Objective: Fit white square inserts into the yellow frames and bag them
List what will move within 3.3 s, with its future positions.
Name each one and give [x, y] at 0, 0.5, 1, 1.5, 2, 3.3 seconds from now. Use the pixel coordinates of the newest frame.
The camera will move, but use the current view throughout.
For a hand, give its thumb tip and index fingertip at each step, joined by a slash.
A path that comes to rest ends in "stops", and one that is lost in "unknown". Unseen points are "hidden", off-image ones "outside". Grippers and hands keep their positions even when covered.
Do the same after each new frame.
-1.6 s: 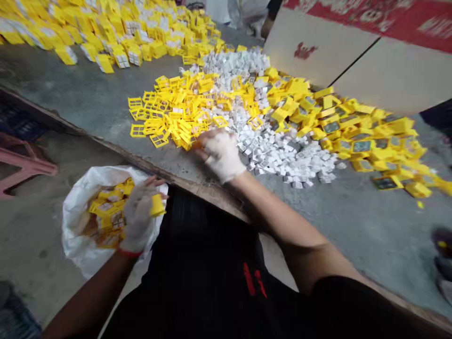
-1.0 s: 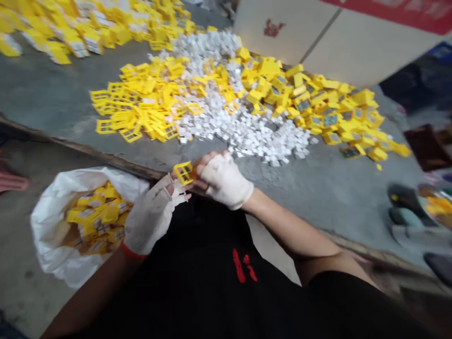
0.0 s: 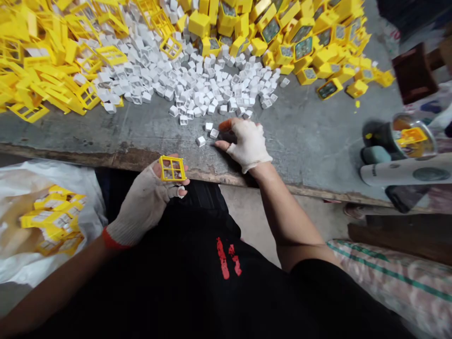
yellow four-slot frame: [172, 169] [181, 177] [166, 174] [173, 183] [160, 190] [164, 177]
white square insert: [201, 141] [180, 169] [161, 169] [168, 178] [155, 182] [158, 175]
white square insert: [209, 126] [209, 126] [209, 128] [178, 174] [161, 185] [164, 170]
white square insert: [214, 134] [214, 134] [214, 134] [214, 134] [214, 134] [203, 141]
left hand: [171, 162]/[176, 161] [177, 173]/[186, 169] [162, 170]/[169, 162] [165, 182]/[175, 168] [145, 180]/[165, 183] [159, 176]/[165, 164]
right hand: [217, 143]/[217, 131] [174, 177]/[178, 171] [212, 129]/[209, 125] [174, 181]/[179, 179] [170, 202]/[166, 189] [203, 147]/[201, 138]

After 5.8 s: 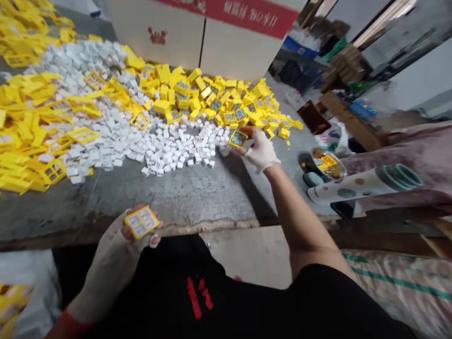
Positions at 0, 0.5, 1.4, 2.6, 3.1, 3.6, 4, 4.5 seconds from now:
yellow four-slot frame: [142, 222] [143, 249] [145, 258] [96, 305] hidden hidden hidden hidden
yellow box housing: [239, 139] [209, 199] [157, 254] [110, 294] hidden hidden hidden hidden
yellow four-slot frame: hidden hidden hidden hidden hidden [87, 173] [111, 239] [140, 240]
white square insert: [135, 221] [135, 247] hidden hidden hidden hidden hidden hidden
white square insert: [144, 215] [145, 241] hidden hidden hidden hidden hidden hidden
white square insert: [149, 223] [147, 257] hidden hidden hidden hidden hidden hidden
left hand: [136, 216]/[142, 209] [134, 253]/[145, 232] [145, 255]/[156, 239] [101, 261]/[127, 231] unknown
right hand: [234, 150]/[234, 135] [213, 201]/[198, 189] [159, 282]/[149, 239] [101, 303]/[109, 260] outside/[14, 292] [81, 172]/[80, 172] [122, 247]/[122, 239] [189, 177]/[186, 163]

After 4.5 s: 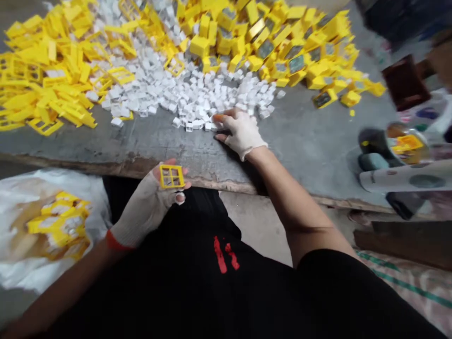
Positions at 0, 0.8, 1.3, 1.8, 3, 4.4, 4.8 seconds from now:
yellow four-slot frame: [171, 176] [175, 184] [180, 192] [173, 187] [190, 194] [185, 223] [185, 236]
white square insert: hidden [215, 147] [188, 193] [178, 191] hidden hidden hidden
white square insert: hidden hidden hidden hidden [188, 186] [182, 219] [178, 232]
left hand: [170, 168]/[175, 165] [166, 175]/[177, 170] [174, 185]/[178, 180] [167, 179]/[172, 179] [184, 183]/[190, 183] [178, 221]/[181, 208] [174, 243]/[180, 216]
right hand: [217, 137]/[215, 120] [212, 153]/[209, 146] [190, 199]/[190, 193] [205, 166]/[201, 158] [189, 189]/[188, 183] [187, 211]/[199, 206] [197, 222]/[201, 210]

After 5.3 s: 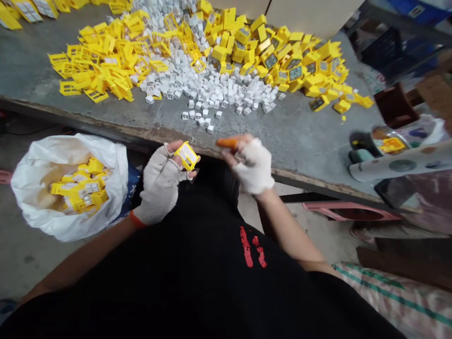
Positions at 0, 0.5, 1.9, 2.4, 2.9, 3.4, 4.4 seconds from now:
yellow four-slot frame: [186, 156] [179, 154] [186, 135] [189, 131] [192, 128] [191, 141] [190, 146]
yellow box housing: hidden hidden hidden hidden [242, 123] [231, 141] [198, 144]
left hand: [186, 152]/[180, 145] [173, 144]/[175, 146] [185, 139]/[180, 127] unknown
right hand: [217, 151]/[210, 145] [211, 131]/[205, 131] [189, 140]/[192, 143] unknown

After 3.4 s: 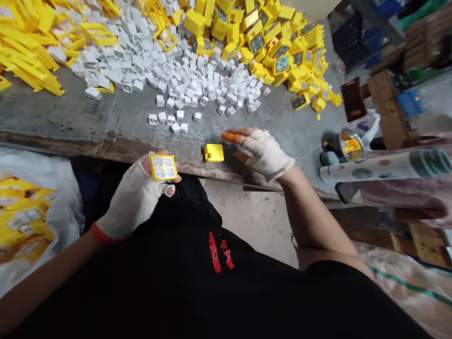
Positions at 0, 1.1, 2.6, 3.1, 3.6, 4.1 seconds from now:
yellow box housing: [213, 153] [173, 173] hidden hidden hidden hidden
yellow four-slot frame: hidden hidden [112, 94] [114, 93] [215, 88] [177, 160]
left hand: [164, 162]/[165, 156] [172, 172]/[173, 160] unknown
right hand: [231, 154]/[219, 139] [172, 185]/[160, 164] [113, 99]/[106, 86] [121, 104]/[118, 88] [208, 100]/[210, 74] [183, 170]/[182, 153]

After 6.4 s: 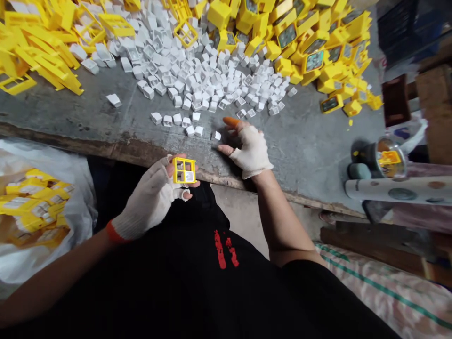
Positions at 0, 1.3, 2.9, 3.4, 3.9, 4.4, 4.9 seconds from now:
yellow four-slot frame: [184, 170] [176, 170] [170, 160] [170, 155] [169, 149] [163, 175] [166, 179]
yellow box housing: hidden hidden hidden [284, 57] [265, 51] [176, 170] [180, 176]
white square insert: [189, 176] [181, 175] [176, 165] [176, 160] [175, 153] hidden hidden
white square insert: [218, 136] [177, 163] [163, 158] [163, 155] [163, 151] hidden hidden
left hand: [180, 163]/[182, 160] [168, 161]/[172, 158] [176, 175]/[163, 146] unknown
right hand: [213, 146]/[217, 123] [195, 142]/[195, 136] [165, 178]/[177, 169] [284, 65]/[277, 57] [250, 71]/[256, 50] [179, 195]/[166, 152] [182, 202]/[168, 160]

